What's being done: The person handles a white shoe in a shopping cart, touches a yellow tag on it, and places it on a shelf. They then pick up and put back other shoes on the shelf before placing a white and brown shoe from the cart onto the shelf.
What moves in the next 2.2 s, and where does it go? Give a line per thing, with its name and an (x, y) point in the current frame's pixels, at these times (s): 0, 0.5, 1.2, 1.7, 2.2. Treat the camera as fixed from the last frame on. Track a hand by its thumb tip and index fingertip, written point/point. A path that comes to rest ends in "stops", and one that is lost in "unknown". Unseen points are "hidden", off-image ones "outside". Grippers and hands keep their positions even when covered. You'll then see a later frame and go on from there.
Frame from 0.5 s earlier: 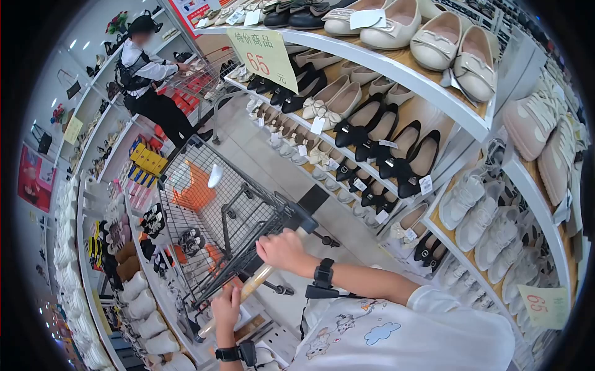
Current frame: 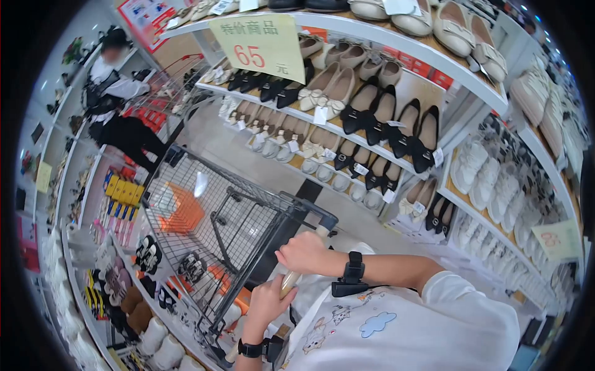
gray metal shopping cart: (226, 237) (223, 229) (199, 239) (190, 229) (200, 238)
left hand: (297, 291)/(283, 282) (295, 281)/(283, 273) (276, 304)/(269, 291) (271, 296)/(264, 282) (276, 306)/(266, 292)
right hand: (278, 254)/(295, 258) (280, 246)/(291, 249) (259, 282)/(278, 278) (254, 271)/(273, 271) (258, 279)/(267, 274)

